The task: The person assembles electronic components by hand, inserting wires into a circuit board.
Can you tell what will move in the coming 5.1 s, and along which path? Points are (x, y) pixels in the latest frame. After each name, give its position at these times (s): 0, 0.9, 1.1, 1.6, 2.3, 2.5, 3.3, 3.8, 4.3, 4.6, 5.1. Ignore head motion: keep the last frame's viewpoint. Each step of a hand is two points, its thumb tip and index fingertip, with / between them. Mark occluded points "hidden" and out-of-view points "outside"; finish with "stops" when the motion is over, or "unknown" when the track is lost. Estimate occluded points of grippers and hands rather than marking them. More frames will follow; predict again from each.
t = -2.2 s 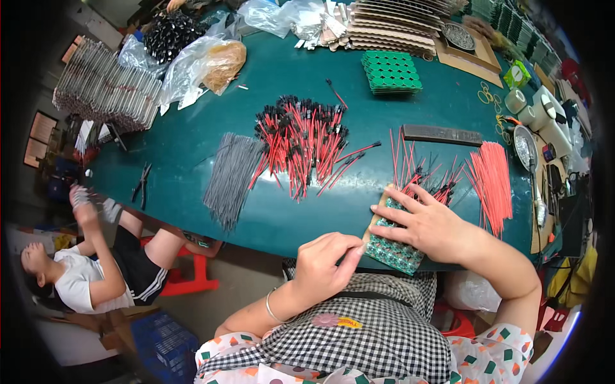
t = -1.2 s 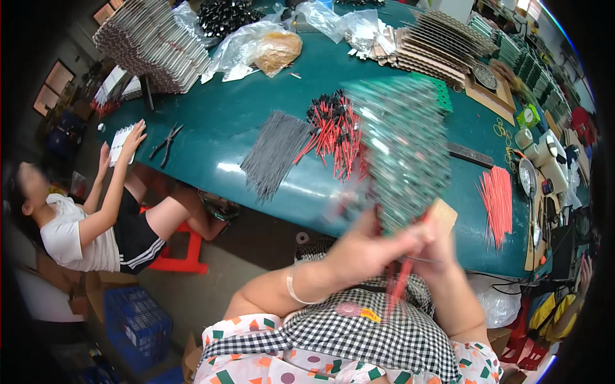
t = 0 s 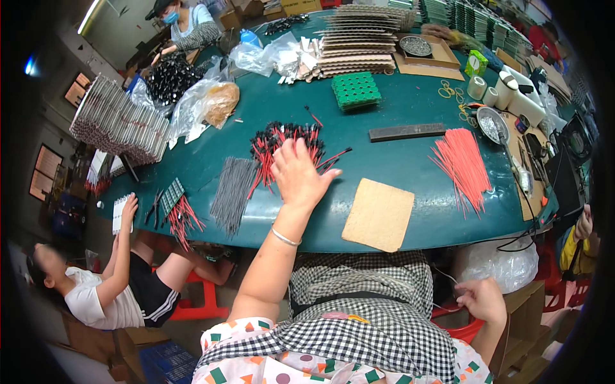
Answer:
bundle of red connector wires: hidden (268, 140) (270, 138) (254, 134) (300, 120) (369, 146) (389, 160) (571, 218) (570, 220) (570, 226) hidden
left hand: (334, 170)/(305, 143) (290, 140)/(261, 154) (290, 139)/(262, 154) (258, 137)/(250, 147) (305, 129)/(309, 145) (366, 163)/(366, 168) (384, 177)/(392, 171) (406, 216)/(412, 210) (364, 230)/(368, 220) (356, 234)/(361, 223) (363, 246)/(370, 213)
right hand: (464, 300)/(460, 292) (452, 283)/(459, 261) (448, 281)/(455, 258) (456, 277)/(462, 253) (378, 174)/(367, 159) (352, 170)/(343, 156) (370, 178)/(370, 156) (574, 197)/(570, 208) (574, 206)/(578, 199) (577, 209)/(581, 206) unknown

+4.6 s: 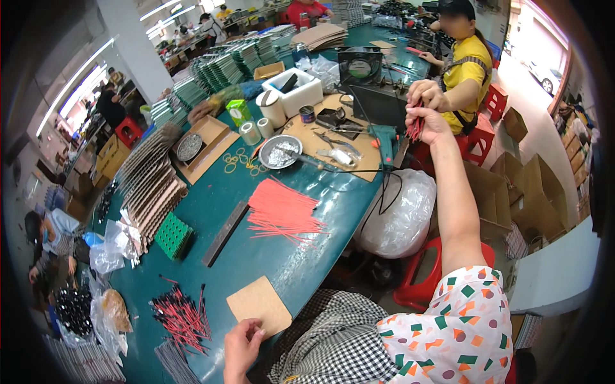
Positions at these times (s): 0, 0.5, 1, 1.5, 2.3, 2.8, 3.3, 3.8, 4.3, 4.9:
tan cardboard square: (259, 308) (260, 308) (268, 302) (222, 190) (210, 195) stops
green circuit board panel: (172, 235) (172, 235) (172, 235) (172, 235) (233, 285) (253, 296) stops
red and black connector wire: hidden hidden hidden hidden hidden hidden (255, 308) (242, 288) (247, 281) (242, 286)
left hand: (263, 332)/(257, 323) (276, 334)/(252, 315) (293, 328)/(265, 314) (238, 311)/(220, 298) (196, 347)/(193, 348) (206, 313)/(202, 316) (267, 315)/(273, 313) (258, 313)/(267, 316) (251, 320)/(240, 316) (213, 315)/(209, 316)
right hand: (407, 108)/(409, 100) (433, 76)/(421, 73) (287, 288)/(278, 267) (228, 186)/(228, 171) (264, 271)/(246, 271) (292, 287)/(278, 281) (266, 306)/(251, 299) (255, 299)/(251, 300) (250, 290)/(248, 288) (247, 290)/(245, 289)

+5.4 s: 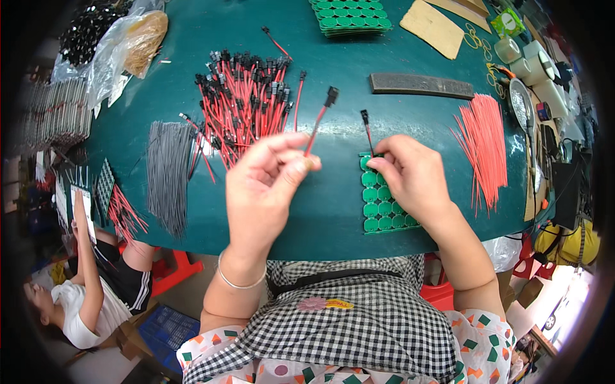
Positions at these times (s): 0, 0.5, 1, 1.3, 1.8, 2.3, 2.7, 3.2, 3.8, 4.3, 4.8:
red and black connector wire: (320, 120) (437, 206) (418, 162) (418, 162) (402, 168) (387, 133) (392, 129) stops
red and black connector wire: (299, 98) (299, 98) (315, 101) (315, 97) (202, 80) (298, 129) (404, 187) (438, 159) (431, 167) (429, 164) (393, 131)
red and black connector wire: (265, 150) (265, 150) (265, 150) (265, 150) (265, 150) (265, 150) (265, 150) (278, 161) (328, 175) (305, 184) (353, 195)
left hand: (305, 159)/(301, 135) (385, 216)/(389, 216) (294, 114)/(284, 113) (290, 115)/(284, 112) (218, 112)/(226, 111) (298, 176)/(302, 171) (372, 203)/(378, 196) (262, 162)/(261, 152) (307, 174)/(297, 144) (280, 187)/(275, 178) (319, 198)/(324, 194)
right hand: (375, 161)/(382, 154) (404, 218)/(403, 212) (401, 165)/(400, 161) (402, 164)/(401, 161) (406, 168)/(403, 163) (383, 163)/(394, 160) (392, 198)/(383, 182) (415, 162)/(411, 155) (410, 166)/(407, 160) (409, 166)/(408, 161) (400, 162)/(407, 156)

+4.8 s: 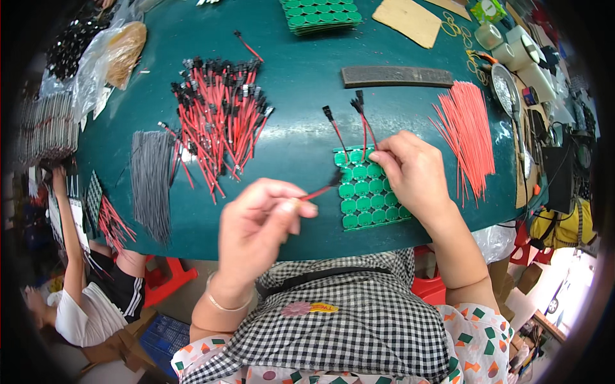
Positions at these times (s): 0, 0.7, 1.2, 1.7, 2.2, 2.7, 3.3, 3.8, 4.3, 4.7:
red and black connector wire: (319, 191) (429, 151) (422, 156) (424, 158) (418, 159) (389, 121) stops
red and black connector wire: hidden hidden hidden (261, 126) (310, 141) (395, 173) (452, 207) (437, 151) (439, 147) (435, 139)
left hand: (291, 197)/(297, 192) (294, 160)/(287, 149) (241, 127)/(231, 128) (249, 135)/(242, 136) (199, 122)/(208, 121) (363, 201)/(367, 195) (394, 218)/(397, 215) (365, 225)/(368, 212) stops
right hand: (377, 155)/(384, 149) (404, 161)/(405, 157) (399, 158)/(399, 152) (400, 160)/(399, 154) (401, 160)/(402, 155) (394, 158)/(400, 148) (410, 206)/(407, 204) (410, 159)/(409, 154) (413, 155)/(413, 152) (410, 150)/(409, 148)

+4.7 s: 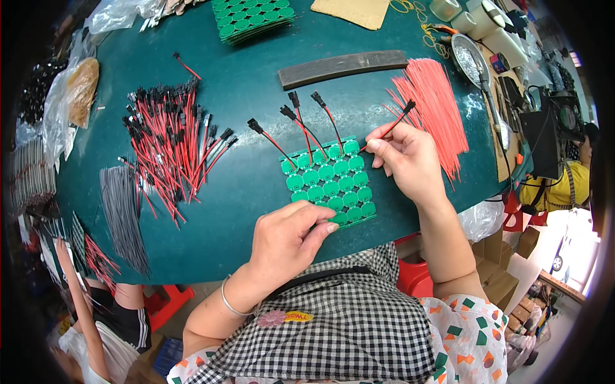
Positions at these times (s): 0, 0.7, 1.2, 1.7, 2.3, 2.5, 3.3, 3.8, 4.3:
red and black connector wire: (391, 128) (383, 131) (378, 133) (348, 138) stops
small bunch of red wires: hidden hidden hidden hidden (443, 122) (449, 124) (473, 140) (454, 138) (450, 145)
small bunch of gray wires: hidden hidden hidden hidden hidden (126, 226) (107, 218) (111, 230) (107, 222)
left hand: (331, 226)/(330, 214) (332, 226)/(330, 213) (334, 233)/(332, 212) (336, 249)/(335, 229) (119, 222)/(110, 220) (137, 219)/(123, 223) (106, 212)/(103, 215) (110, 223)/(106, 232) (104, 225)/(102, 233)
right hand: (370, 142)/(368, 140) (369, 141)/(371, 141) (369, 145)/(373, 141) (354, 167)/(362, 156) (447, 139)/(448, 132) (456, 138)/(459, 134) (473, 142)/(468, 132) (424, 148)/(421, 145) (421, 154)/(415, 151)

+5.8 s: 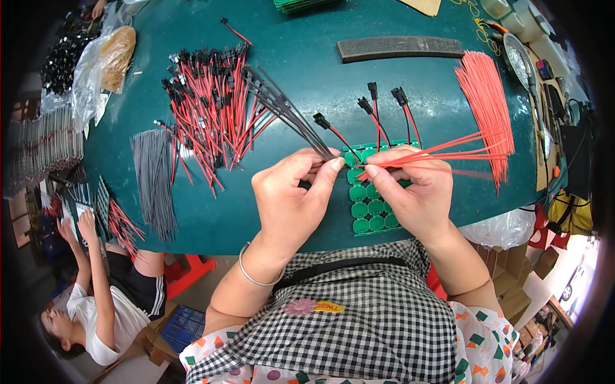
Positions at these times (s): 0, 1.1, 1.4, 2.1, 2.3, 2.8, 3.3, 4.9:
small bunch of red wires: (432, 155) (400, 109) (426, 118) (433, 136) (452, 153) (445, 155) (404, 111) (462, 154)
small bunch of gray wires: (296, 120) (328, 124) (321, 124) (324, 123) (318, 108) (318, 109) (318, 118) (332, 113)
single red wire: hidden (366, 89) (395, 100) stops
thin gray wire: hidden hidden hidden (335, 116) (341, 85) stops
single red wire: hidden hidden hidden hidden hidden hidden (394, 87) (343, 85)
left hand: (335, 160)/(332, 153) (335, 166)/(332, 159) (332, 164)/(330, 159) (338, 166)/(334, 162) (336, 165)/(334, 159) (355, 163)/(350, 161) (356, 161)/(348, 160) (351, 161)/(348, 153)
right hand: (370, 169)/(369, 159) (365, 165)/(365, 132) (382, 166)/(383, 137) (388, 171)/(389, 157) (387, 170)/(388, 161) (385, 165)/(385, 157) (379, 161)/(381, 136) (402, 168)/(403, 163)

